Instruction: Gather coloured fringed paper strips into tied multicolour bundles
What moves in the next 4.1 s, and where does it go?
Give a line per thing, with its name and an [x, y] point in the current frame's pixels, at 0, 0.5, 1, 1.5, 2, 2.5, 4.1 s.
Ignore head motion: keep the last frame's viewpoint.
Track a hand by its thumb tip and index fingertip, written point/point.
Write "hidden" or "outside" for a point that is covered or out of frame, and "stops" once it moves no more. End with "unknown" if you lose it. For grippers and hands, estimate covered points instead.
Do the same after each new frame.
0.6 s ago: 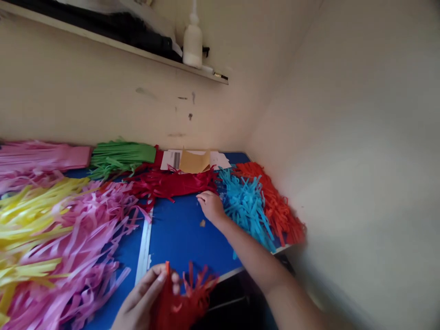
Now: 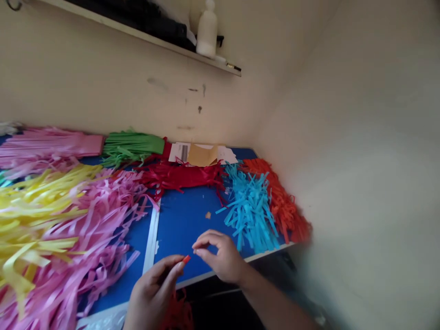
orange fringed paper tassel: [177, 303] [188, 312] [190, 315] [188, 300] [192, 313] [192, 314] [206, 298]
thin white ribbon: [221, 292] hidden hidden hidden hidden [216, 293] [268, 283]
left hand: [184, 264]/[183, 262] [196, 270]/[196, 271] [200, 273]/[199, 271] [205, 285]/[201, 273] [199, 285]/[205, 285] [198, 292]/[193, 298] [214, 303]/[216, 298]
right hand: [196, 244]/[193, 245] [201, 268]/[207, 260] [204, 268]/[204, 264] [203, 273]/[204, 276] [206, 279]/[206, 279] [220, 281]/[218, 282] [322, 235]/[312, 235]

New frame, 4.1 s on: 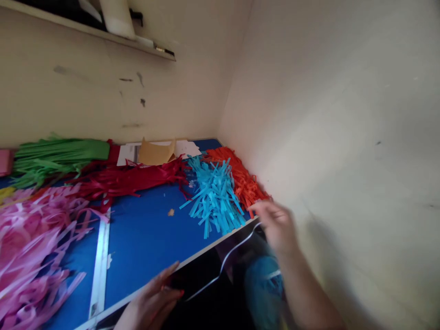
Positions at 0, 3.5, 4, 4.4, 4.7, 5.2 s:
orange fringed paper tassel: [168, 295] hidden hidden hidden [156, 309] [156, 309]
light blue fringed paper tassel: hidden [215, 172] [227, 153] [229, 81] [136, 225] [138, 234]
thin white ribbon: [227, 259] [247, 204] stops
right hand: [259, 204]/[253, 206] [212, 171]/[214, 170] [244, 127]/[244, 130] [225, 99]/[223, 100] [137, 238]/[134, 241] [117, 310]/[105, 307]

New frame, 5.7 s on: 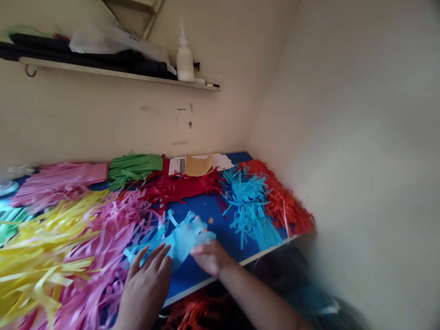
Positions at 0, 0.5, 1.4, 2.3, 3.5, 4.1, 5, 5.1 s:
light blue fringed paper tassel: [179, 244] [190, 240] [192, 243] [194, 243] [191, 235] [188, 236] [196, 241] [196, 238]
left hand: [167, 265]/[173, 262] [191, 258]/[198, 258] [182, 254]/[182, 255] [184, 243]/[177, 252] [186, 243]/[189, 243] [184, 247]/[190, 246] [183, 242]/[177, 254] [182, 241]/[177, 246]
right hand: [192, 243]/[184, 231] [201, 245]/[202, 227] [204, 253]/[203, 245] [204, 234]/[209, 235] [209, 236]/[199, 229] [201, 242]/[196, 241] [209, 231]/[211, 232] [210, 229]/[212, 227]

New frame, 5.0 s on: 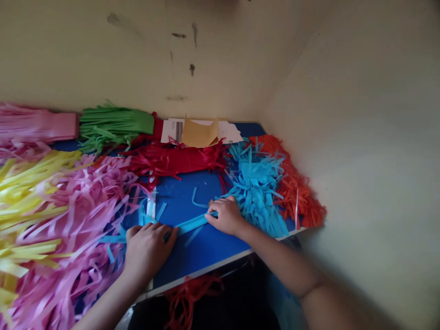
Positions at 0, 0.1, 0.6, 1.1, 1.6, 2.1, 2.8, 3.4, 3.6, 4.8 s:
light blue fringed paper tassel: [191, 225] [191, 221] [194, 223] [191, 222] [193, 227] [196, 226] [194, 225] [193, 224] [193, 224] [208, 304]
left hand: [176, 227]/[168, 237] [174, 226]/[168, 229] [181, 227]/[182, 229] [167, 231]/[183, 225] [168, 241]/[181, 235] [177, 230]/[172, 235] [185, 226]/[187, 229] [177, 227]/[176, 229] [177, 226]/[179, 227] [207, 285]/[215, 276]
right hand: [207, 214]/[209, 215] [208, 213]/[210, 210] [201, 216]/[204, 216] [213, 221]/[203, 212] [208, 223]/[205, 225] [213, 216]/[218, 218] [199, 220]/[205, 222] [207, 217]/[210, 217] [207, 217]/[207, 217] [208, 275]/[207, 265]

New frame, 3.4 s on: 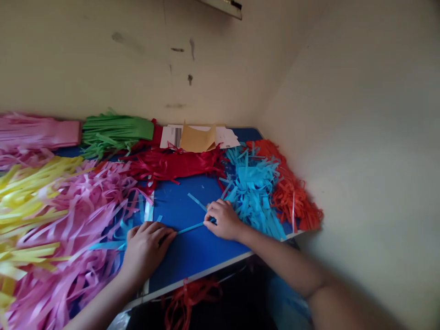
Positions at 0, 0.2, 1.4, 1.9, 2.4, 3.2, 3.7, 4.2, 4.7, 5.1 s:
light blue fringed paper tassel: [190, 228] [190, 227] [201, 305] hidden hidden [191, 301] [195, 297] [194, 299] [195, 308] [196, 308]
left hand: [174, 231]/[173, 233] [174, 230]/[176, 231] [200, 286]/[208, 278] unknown
right hand: [204, 221]/[207, 221] [204, 221]/[204, 221] [201, 276]/[202, 268] [227, 175]/[223, 177] [227, 178]/[226, 177] [200, 261]/[196, 260] [200, 267]/[203, 258] [205, 267]/[204, 260] [208, 266]/[210, 264] [206, 268]/[208, 265]

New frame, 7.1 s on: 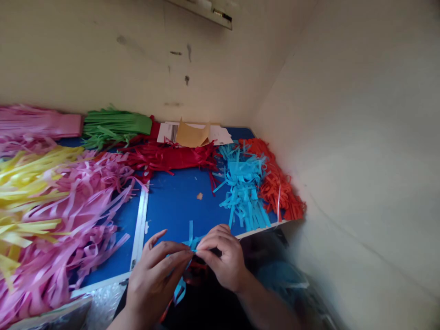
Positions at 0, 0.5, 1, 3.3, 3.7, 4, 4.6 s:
light blue fringed paper tassel: [186, 268] [200, 266] [213, 265] [201, 269] hidden hidden hidden
thin white ribbon: [278, 204] [283, 197] [241, 223] [230, 224] stops
dark red fringed paper stack: [174, 157] [174, 157] [174, 157] [174, 157] [170, 154] [180, 155] [183, 172]
right hand: [198, 248]/[200, 253] [271, 194]/[266, 200] [241, 229]/[234, 233] unknown

